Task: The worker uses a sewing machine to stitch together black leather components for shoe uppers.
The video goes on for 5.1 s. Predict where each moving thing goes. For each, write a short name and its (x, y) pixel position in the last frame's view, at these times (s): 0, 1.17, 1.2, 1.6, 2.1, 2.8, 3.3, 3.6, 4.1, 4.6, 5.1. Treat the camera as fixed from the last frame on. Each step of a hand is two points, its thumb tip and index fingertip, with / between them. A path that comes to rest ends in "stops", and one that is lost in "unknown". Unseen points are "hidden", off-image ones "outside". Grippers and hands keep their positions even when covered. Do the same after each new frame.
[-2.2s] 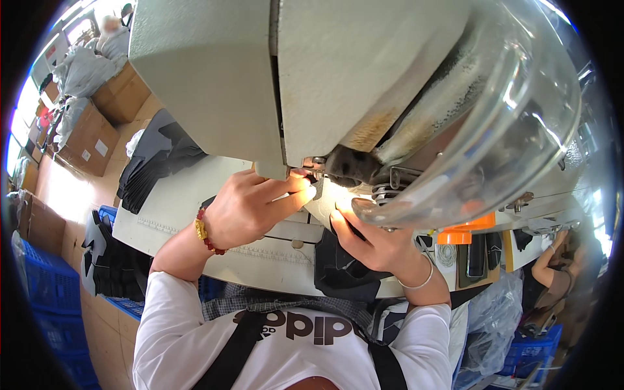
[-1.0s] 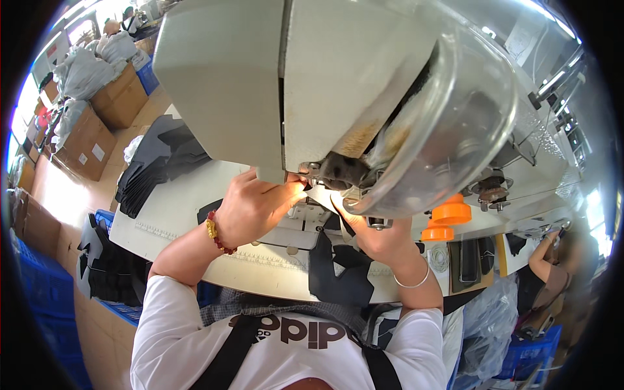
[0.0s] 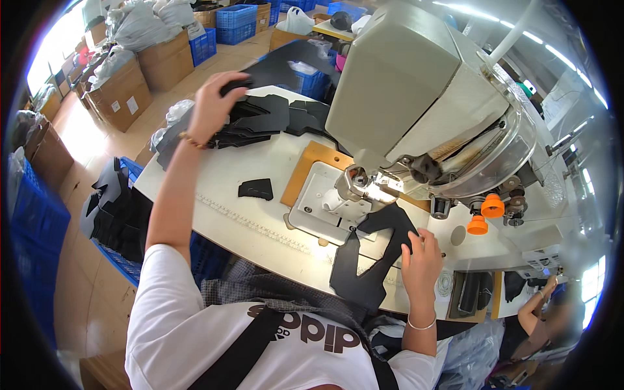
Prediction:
black leather shoe upper: (278, 66) (246, 124) (247, 125) (224, 111) stops
black leather shoe upper: (371, 258) (371, 258) (371, 258) (376, 258) (411, 261) (401, 220) (404, 203) (397, 197) (395, 187) (395, 186) (402, 191)
small black leather patch: (255, 188) (255, 188) (255, 188) (255, 188) (264, 190) (270, 189) (389, 192) (384, 190) (377, 186) (377, 184) (384, 184)
left hand: (242, 90)/(243, 76) (273, 139)/(281, 116) (273, 139)/(280, 118) (273, 171)/(274, 161) (261, 194)/(264, 187) (264, 180)/(269, 179) (344, 210)/(358, 199) (334, 220)/(352, 205) (342, 220)/(357, 202) (342, 219)/(361, 201) (340, 215)/(359, 194)
right hand: (405, 248)/(412, 235) (384, 252)/(392, 240) (384, 251)/(392, 238) (390, 230)/(390, 202) (421, 266)/(444, 234) (370, 247)/(366, 232) (377, 237)/(369, 219) (377, 250)/(370, 223) (380, 255)/(377, 226) (378, 257)/(376, 227) (380, 249)/(373, 224)

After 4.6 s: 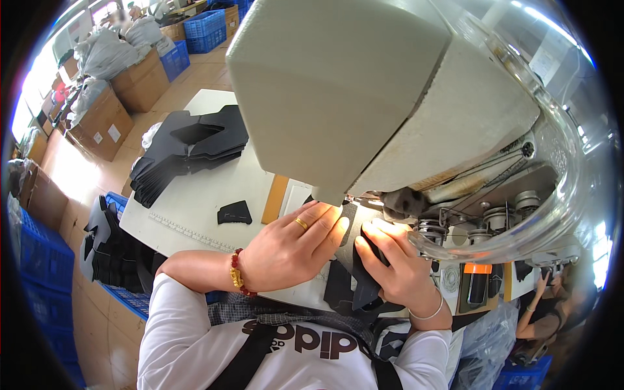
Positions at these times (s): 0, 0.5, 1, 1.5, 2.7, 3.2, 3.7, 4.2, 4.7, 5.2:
black leather shoe upper: (359, 242) (357, 241) (356, 240) (354, 231) (357, 231) (357, 228) (358, 226) (354, 219) (359, 224) (400, 212)
small black leather patch: (347, 218) (345, 218) (345, 217) (343, 213) (346, 211) (341, 209) (344, 206) hidden hidden hidden
left hand: (322, 242)/(341, 221) (320, 239)/(337, 214) (319, 240)/(337, 216) (314, 232)/(334, 212) (319, 228)/(337, 207) (311, 228)/(332, 217) (310, 228)/(333, 216) (309, 213)/(327, 205) (312, 206)/(321, 198) (294, 182)/(288, 153)
right hand: (370, 275)/(364, 244) (371, 267)/(359, 243) (370, 263)/(357, 243) (370, 254)/(358, 236) (374, 249)/(358, 226) (369, 258)/(360, 252) (366, 251)/(359, 245) (379, 249)/(362, 222) (371, 242)/(370, 230) (372, 260)/(387, 249)

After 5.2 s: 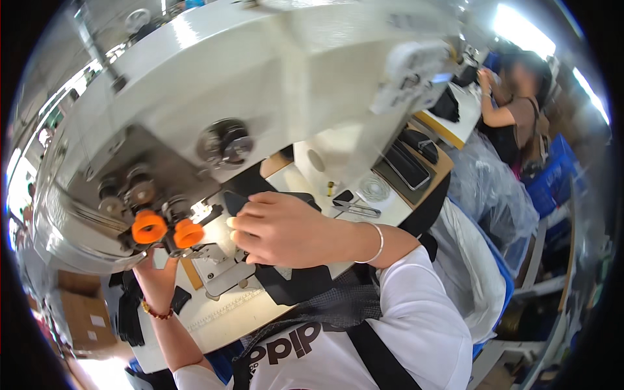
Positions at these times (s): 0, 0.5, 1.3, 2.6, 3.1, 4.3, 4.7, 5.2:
black leather shoe upper: (249, 200) (249, 203) (235, 184) (114, 275) (109, 286) stops
black leather shoe upper: (293, 278) (293, 278) (293, 278) (293, 278) (287, 252) (204, 285) (203, 258) (205, 262)
small black leather patch: (177, 300) (177, 300) (177, 300) (177, 300) (182, 295) (185, 291) (185, 288) (171, 259)
left hand: (178, 249)/(157, 237) (169, 245)/(164, 231) (126, 198)/(122, 190) (122, 307)/(108, 304) (186, 299)/(179, 290) (191, 297)/(186, 292) (187, 295)/(186, 289) (179, 273)/(174, 261)
right hand: (258, 253)/(254, 239) (392, 177)/(402, 170) (277, 270)/(277, 256) (294, 271)/(289, 258) (289, 217)/(270, 204) (232, 271)/(213, 272) (231, 251)/(213, 239) (239, 265)/(212, 257)

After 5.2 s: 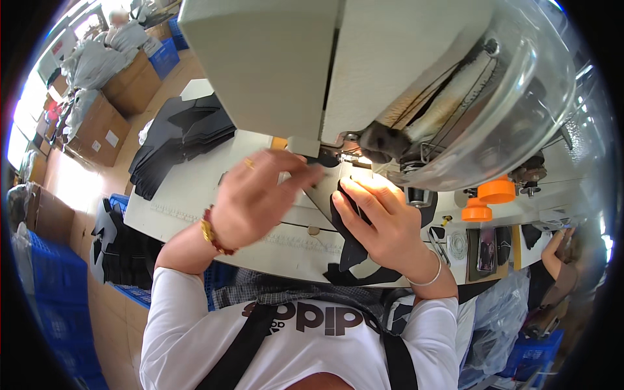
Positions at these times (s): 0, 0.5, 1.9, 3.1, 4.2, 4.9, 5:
small black leather patch: (320, 171) (336, 190) (341, 179) (338, 178) stops
left hand: (292, 183)/(306, 170) (308, 220)/(326, 196) (317, 209)/(331, 187) (308, 200)/(328, 177) (312, 203)/(321, 188) (303, 191)/(324, 179) (301, 192)/(324, 180)
right hand: (352, 223)/(339, 198) (363, 219)/(353, 206) (361, 225)/(355, 209) (360, 218)/(350, 201) stops

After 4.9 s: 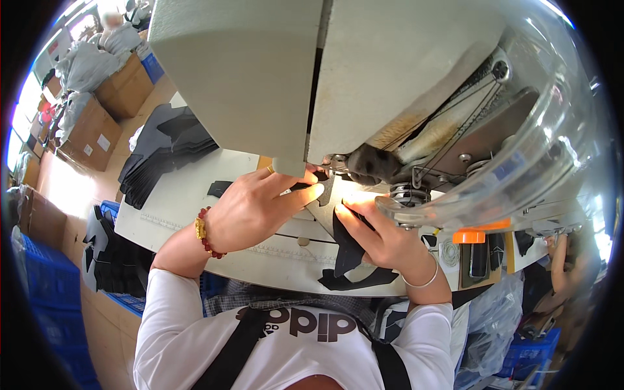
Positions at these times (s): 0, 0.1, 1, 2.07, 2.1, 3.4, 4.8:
black leather shoe upper: (336, 210) (337, 210) (338, 196) (345, 192) (346, 191) (171, 125) (159, 150)
stack of black leather shoe uppers: (163, 151) (163, 151) (163, 151) (163, 151) (163, 151) (163, 151) (153, 174)
left hand: (292, 204)/(313, 191) (290, 204)/(313, 192) (297, 200)/(314, 187) (309, 188)/(309, 168) (311, 186)/(310, 164) (137, 140)/(133, 144) (136, 167)/(148, 172)
right hand: (357, 230)/(340, 209) (354, 232)/(339, 212) (360, 217)/(346, 202) (381, 220)/(363, 197) (383, 222)/(364, 197) (216, 160)/(229, 138) (196, 136)/(218, 137)

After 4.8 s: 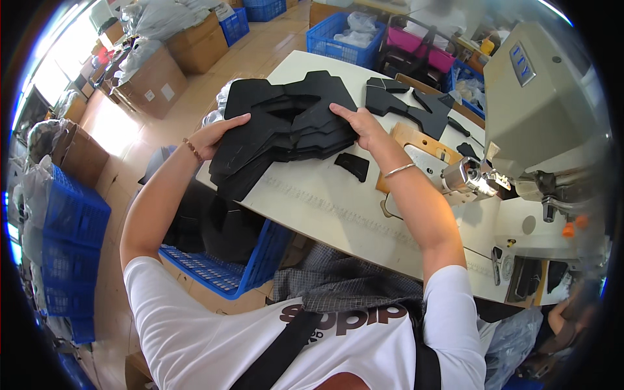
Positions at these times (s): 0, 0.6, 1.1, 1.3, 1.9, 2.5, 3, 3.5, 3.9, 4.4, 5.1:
black leather shoe upper: (278, 105) (248, 133) hidden hidden hidden hidden hidden hidden hidden hidden hidden
stack of black leather shoe uppers: (280, 127) (259, 169) (275, 198) (284, 195) (373, 212) (394, 223) (423, 212) (414, 218) (389, 215) (396, 220) (395, 245)
left hand: (248, 115)/(255, 124) (213, 183)/(230, 181) (267, 245)/(257, 219) (287, 268)/(280, 224) (348, 260)/(360, 206) (373, 249)/(377, 185) (374, 253)/(383, 206) (363, 234)/(368, 197) (361, 229)/(360, 198) (368, 228)/(367, 202) (345, 243)/(351, 217)
right hand: (328, 103)/(338, 111) (315, 213)/(316, 203) (293, 227)/(298, 199) (312, 254)/(323, 188) (406, 254)/(429, 199) (400, 263)/(453, 193) (406, 265)/(476, 181) (396, 267)/(456, 192) (399, 262)/(440, 208) (396, 255)/(438, 203) (414, 259)/(447, 207)

